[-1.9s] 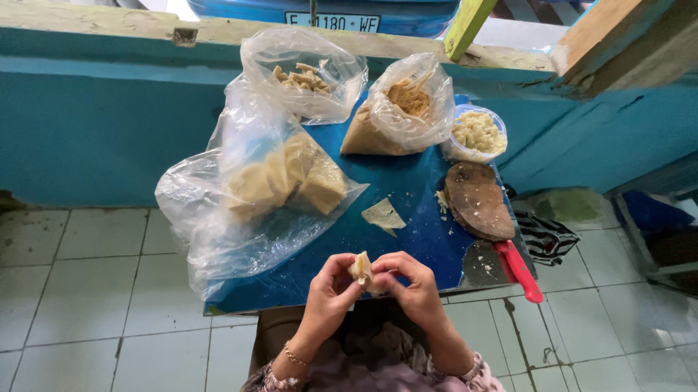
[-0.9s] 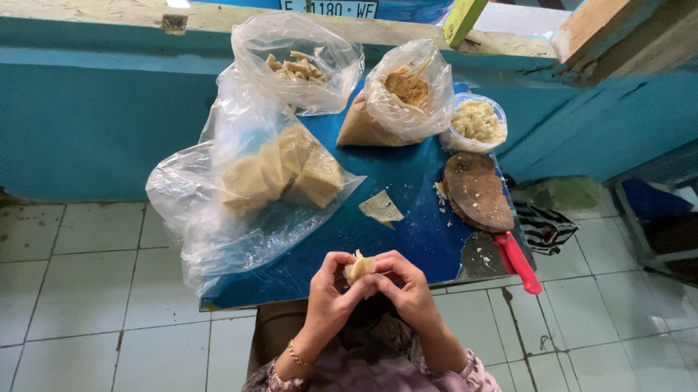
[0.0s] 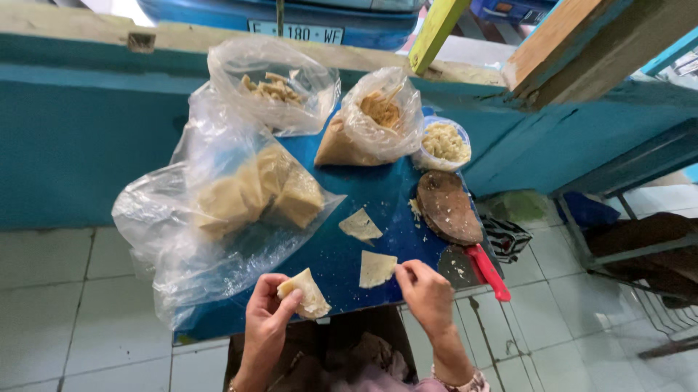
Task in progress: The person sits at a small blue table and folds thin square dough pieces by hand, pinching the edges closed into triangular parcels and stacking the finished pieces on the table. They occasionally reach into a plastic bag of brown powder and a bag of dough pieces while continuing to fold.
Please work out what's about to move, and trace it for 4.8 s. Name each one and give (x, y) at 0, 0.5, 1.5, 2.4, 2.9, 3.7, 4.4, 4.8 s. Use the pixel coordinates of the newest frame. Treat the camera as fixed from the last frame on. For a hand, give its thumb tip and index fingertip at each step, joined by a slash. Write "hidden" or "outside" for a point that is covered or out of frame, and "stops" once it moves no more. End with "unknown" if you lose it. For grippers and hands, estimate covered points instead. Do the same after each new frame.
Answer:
stack of dough wrappers: (305, 294) (307, 293) (296, 264) (245, 246) (245, 246) (245, 246) (253, 241) (257, 243)
thin dough wrapper: (376, 269) (367, 275) (347, 240) (370, 266) (372, 297) (354, 256) (350, 256) (358, 254)
left hand: (298, 293)/(291, 284) (300, 296)/(294, 288) (283, 272)/(277, 261) (370, 281)/(364, 251) (347, 284)/(371, 286) (339, 262)/(338, 252) (248, 248)/(231, 237) (265, 251)/(251, 245)
right hand: (400, 270)/(402, 270) (372, 264)/(374, 259) (354, 261)/(355, 253) (383, 260)/(379, 248) (388, 296)/(383, 284) (360, 259)/(362, 253) (353, 260)/(353, 253) (277, 263)/(273, 246)

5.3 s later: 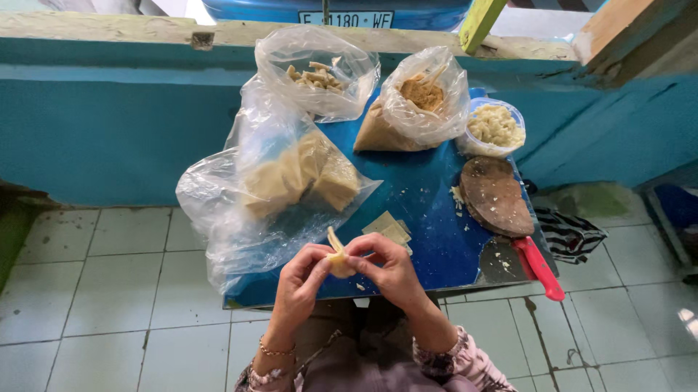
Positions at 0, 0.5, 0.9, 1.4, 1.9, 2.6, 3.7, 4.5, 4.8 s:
stack of dough wrappers: (338, 257) (342, 268) (335, 270) (292, 229) (284, 233) stops
torn thin dough wrapper: hidden hidden (367, 270) (397, 248) (395, 264) stops
small plastic spoon: (436, 75) (436, 75) (436, 75) (436, 75) (436, 75) (428, 94) (422, 97) (445, 101) (439, 128)
left hand: (329, 261)/(335, 260) (344, 272)/(339, 269) (324, 271)/(322, 268) (281, 226)/(273, 210) (383, 273)/(386, 259) (382, 275)/(383, 263) (385, 279)/(385, 270) (381, 276)/(382, 268) (379, 277)/(382, 269)
right hand: (350, 260)/(349, 252) (362, 265)/(362, 253) (380, 260)/(380, 258) (401, 242)/(400, 239) (403, 256)/(407, 253) (418, 109)/(430, 106) (428, 92)/(427, 93) (450, 99)/(452, 99) (452, 132)/(453, 130)

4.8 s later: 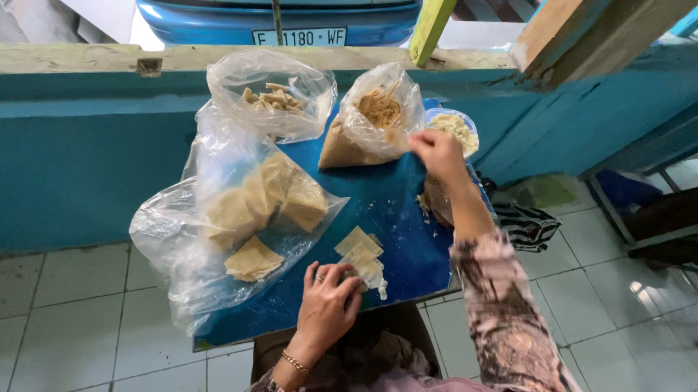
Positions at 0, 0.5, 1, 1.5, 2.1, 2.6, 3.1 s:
small plastic spoon: (400, 139) (372, 265) (372, 268) (403, 128) (393, 123) stops
left hand: (357, 292)/(358, 284) (353, 285)/(362, 269) (357, 291)/(368, 274) (350, 283)/(341, 280) (352, 279)/(347, 279) (369, 285)/(364, 277) (355, 287)/(359, 281)
right hand: (412, 142)/(413, 139) (384, 270)/(381, 262) (390, 276)/(381, 263) (413, 133)/(415, 130) (385, 296)/(394, 288) (377, 284)/(380, 277) (370, 285)/(367, 276)

